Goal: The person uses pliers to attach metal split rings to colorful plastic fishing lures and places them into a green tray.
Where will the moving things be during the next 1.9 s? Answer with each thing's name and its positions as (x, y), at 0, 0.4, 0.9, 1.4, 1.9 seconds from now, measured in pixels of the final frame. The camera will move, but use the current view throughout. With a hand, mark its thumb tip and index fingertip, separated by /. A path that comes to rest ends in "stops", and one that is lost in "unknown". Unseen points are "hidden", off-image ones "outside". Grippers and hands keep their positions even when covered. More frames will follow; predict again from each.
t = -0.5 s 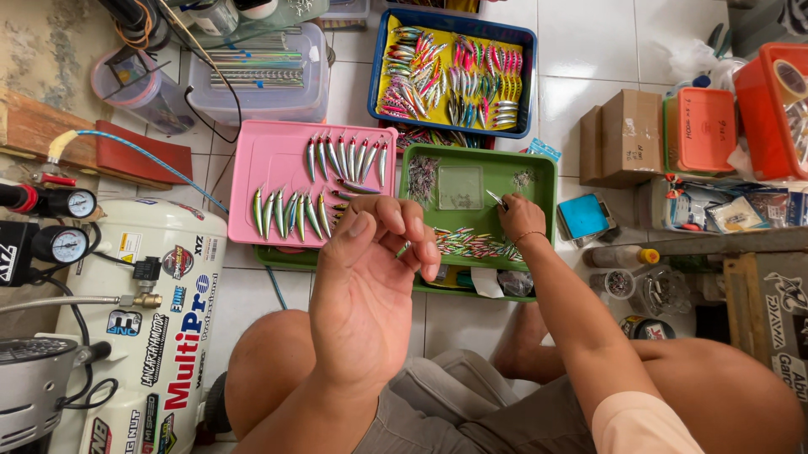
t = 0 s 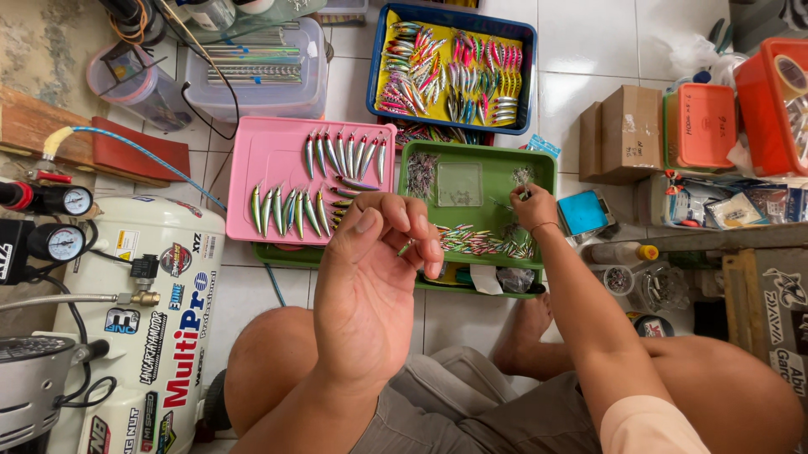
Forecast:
small metal pliers with dark handles: (524, 195) (499, 197) (550, 130) (628, 281) (637, 289)
left hand: (374, 221)/(398, 234) (383, 218)/(406, 233) (492, 219)/(486, 207) (557, 283)/(565, 272) (565, 279)/(568, 264)
right hand: (515, 194)/(515, 199) (497, 200)/(501, 206) (498, 164)/(503, 143) (570, 285)/(569, 264) (590, 278)/(589, 272)

